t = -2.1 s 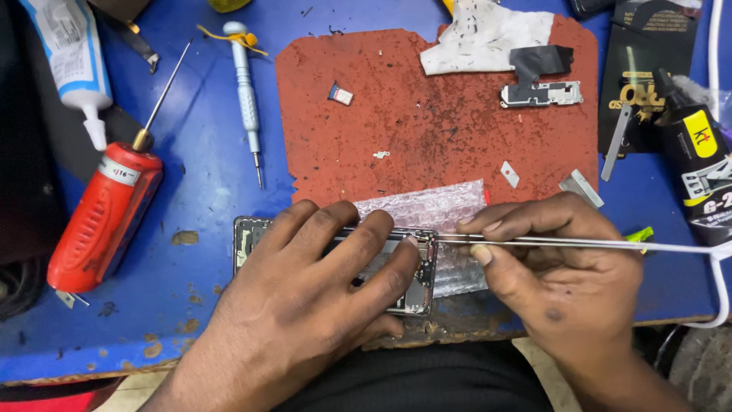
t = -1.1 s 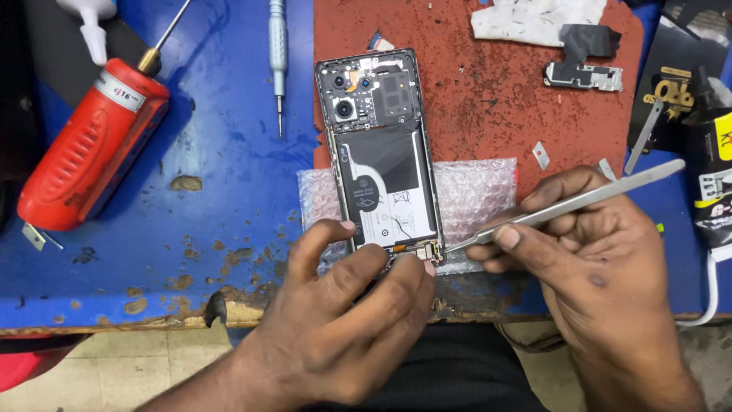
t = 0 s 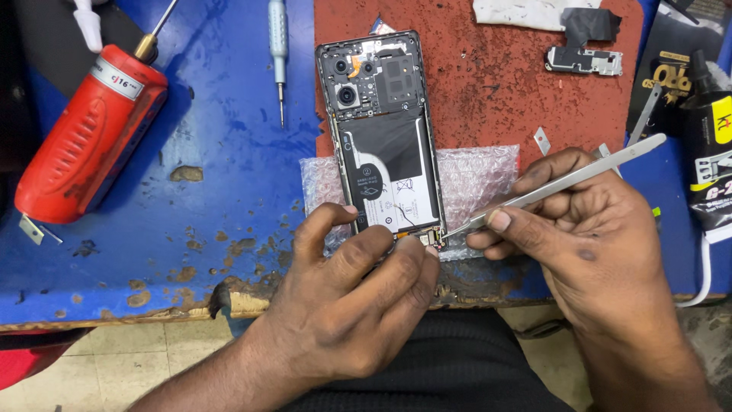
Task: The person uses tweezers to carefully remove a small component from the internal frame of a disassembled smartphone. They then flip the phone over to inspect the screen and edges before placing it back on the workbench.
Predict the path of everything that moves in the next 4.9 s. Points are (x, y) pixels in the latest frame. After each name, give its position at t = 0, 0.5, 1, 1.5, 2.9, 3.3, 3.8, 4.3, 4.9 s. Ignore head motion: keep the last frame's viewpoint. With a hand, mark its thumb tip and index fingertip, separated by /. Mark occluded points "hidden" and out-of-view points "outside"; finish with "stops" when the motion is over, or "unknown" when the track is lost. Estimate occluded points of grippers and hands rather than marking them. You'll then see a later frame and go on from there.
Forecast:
disassembled smartphone: (381, 147) (380, 147) (379, 145) (380, 147) (380, 143) (377, 139) (377, 137) (376, 138) (396, 148)
long metal tweezers: (557, 185) (551, 184) (549, 181) (549, 183) (552, 188) (563, 192) (582, 256) (582, 253) (647, 247)
left hand: (416, 274)/(425, 262) (420, 279)/(424, 263) (420, 277)/(423, 263) (417, 278)/(425, 269) (420, 277)/(434, 258) (424, 274)/(433, 254) (425, 279)/(431, 255) (422, 283)/(430, 255) (432, 292)/(444, 264)
right hand: (510, 204)/(520, 185) (511, 204)/(518, 184) (507, 205)/(512, 187) (509, 204)/(512, 188) (507, 212)/(513, 197) (508, 213)/(520, 197) (498, 252)/(541, 238) (498, 251)/(542, 231) (590, 233)/(631, 232)

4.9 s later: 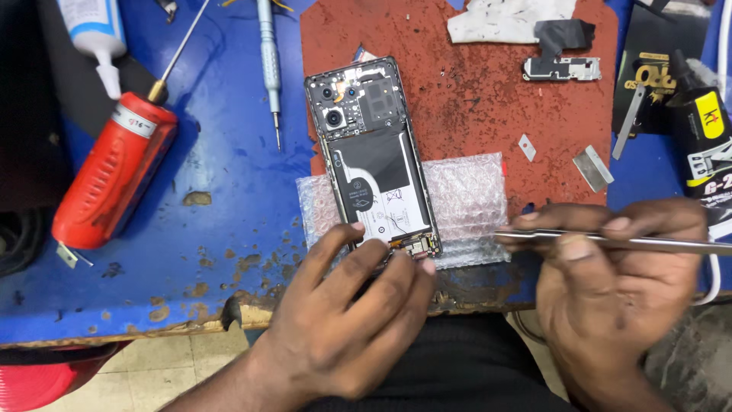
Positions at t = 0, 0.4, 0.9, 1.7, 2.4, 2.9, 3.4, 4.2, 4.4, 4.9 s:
disassembled smartphone: (373, 164) (392, 162) (370, 213) (359, 223) (359, 219) (355, 222) (358, 222) (360, 216) stops
long metal tweezers: (635, 243) (722, 247) (566, 277) (641, 226) (607, 216) (612, 213) (645, 199) (605, 258) (595, 264) (590, 256)
left hand: (419, 300)/(425, 272) (323, 217)/(450, 145) (390, 282)/(407, 174) (406, 245)/(406, 219) (404, 242)/(401, 228) (423, 215)/(408, 195) (462, 262)/(464, 229) (404, 246)/(435, 210) (400, 247)/(435, 207) (403, 244)/(441, 211)
right hand: (577, 232)/(618, 228) (649, 241)/(635, 243) (507, 246)/(519, 224) (641, 221)/(575, 218) (529, 218)/(542, 205) (526, 215)/(537, 202) (593, 192)/(590, 186) (518, 243)/(556, 227) (498, 240)/(522, 230) (495, 236)/(515, 225)

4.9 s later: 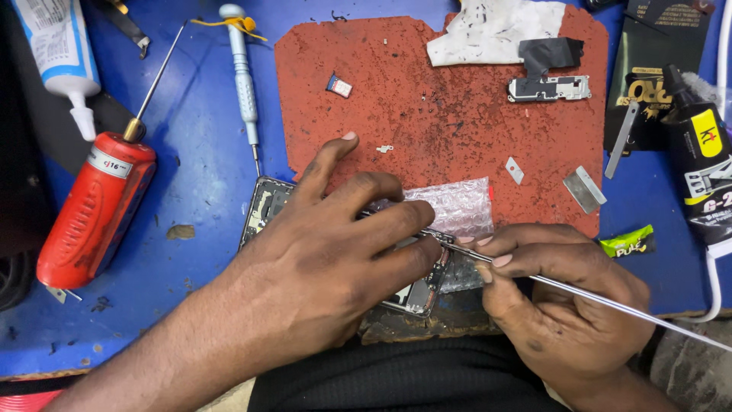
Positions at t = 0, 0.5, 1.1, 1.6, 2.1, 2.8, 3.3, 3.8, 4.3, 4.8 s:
long metal tweezers: (583, 294) (587, 300) (587, 322) (593, 278) (588, 201) (577, 200) (574, 193) (568, 199) (560, 237) (556, 238)
left hand: (392, 279)/(429, 246) (396, 282)/(431, 252) (396, 288)/(430, 253) (398, 286)/(430, 252) (402, 277)/(430, 249) (400, 276)/(428, 252) (387, 263)/(431, 234) (398, 348)/(414, 320) (402, 335)/(413, 319) (403, 337)/(415, 312)
right hand: (487, 268)/(507, 259) (489, 272)/(508, 265) (483, 282)/(503, 264) (498, 266)/(520, 252) (509, 237)/(511, 216) (507, 236)/(508, 216) (508, 230)/(510, 207) (501, 238)/(504, 213) (500, 266)/(497, 244) (501, 264)/(498, 245)

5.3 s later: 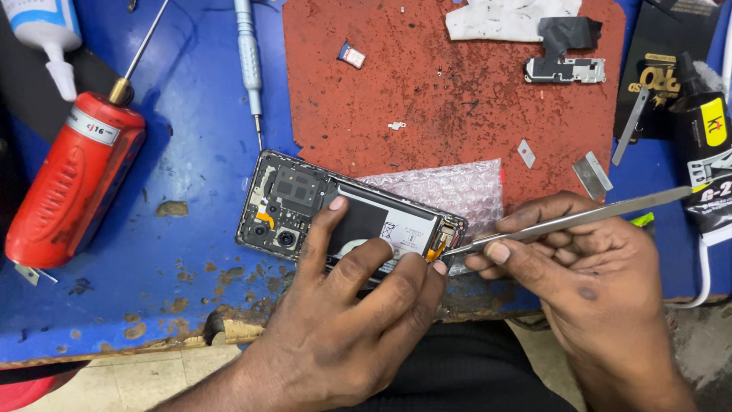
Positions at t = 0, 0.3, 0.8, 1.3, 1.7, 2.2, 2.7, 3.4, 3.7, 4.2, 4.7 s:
long metal tweezers: (570, 221) (573, 224) (575, 224) (573, 228) (575, 231) (586, 255) (586, 266) (598, 252) (598, 249) (589, 242) (592, 241)
right hand: (506, 243)/(506, 225) (504, 246)/(502, 227) (510, 243)/(509, 227) (505, 248)/(506, 230) (505, 251)/(507, 235) (509, 265)/(525, 253) (503, 271)/(518, 257) (521, 261)/(536, 247) (511, 258)/(525, 240) (504, 255)/(517, 235) (509, 252)/(525, 232)

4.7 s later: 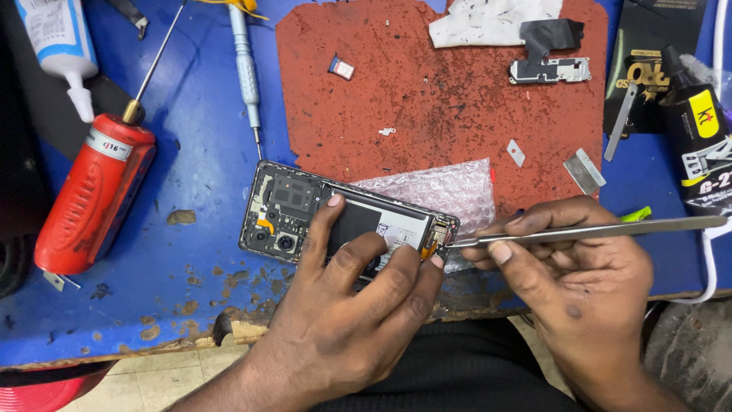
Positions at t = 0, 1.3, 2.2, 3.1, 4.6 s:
long metal tweezers: (587, 232) (580, 229) (585, 225) (589, 220) (584, 216)
left hand: (417, 300)/(429, 268) (421, 296)/(427, 259) (422, 298)/(429, 262) (425, 298)/(430, 257) (418, 305)/(442, 248)
right hand: (505, 247)/(520, 226) (500, 247)/(510, 228) (504, 242)/(514, 223) (508, 235)/(521, 214) (507, 227)/(514, 211)

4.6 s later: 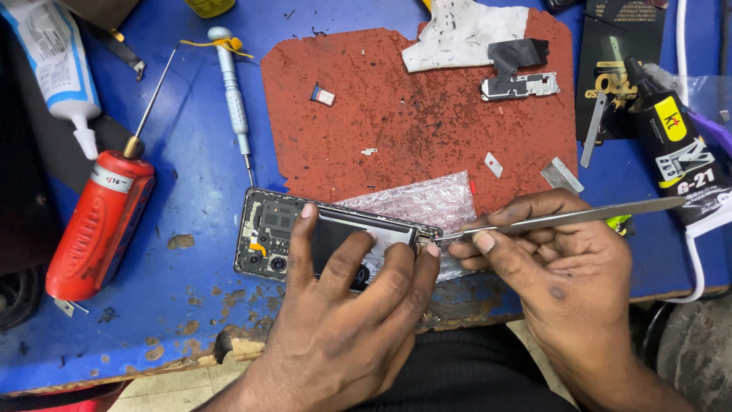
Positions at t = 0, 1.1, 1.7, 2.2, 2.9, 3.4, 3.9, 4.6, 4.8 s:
long metal tweezers: (562, 219) (561, 218) (564, 226) (570, 233) (574, 241) (576, 259) (579, 248) (570, 218) (570, 220)
right hand: (491, 234)/(497, 218) (489, 234)/(494, 217) (489, 241)/(498, 222) (489, 246)/(500, 227) (485, 248)/(501, 229) (486, 258)/(499, 239) (489, 255)/(503, 235) (489, 239)/(500, 221) (487, 240)/(499, 222)

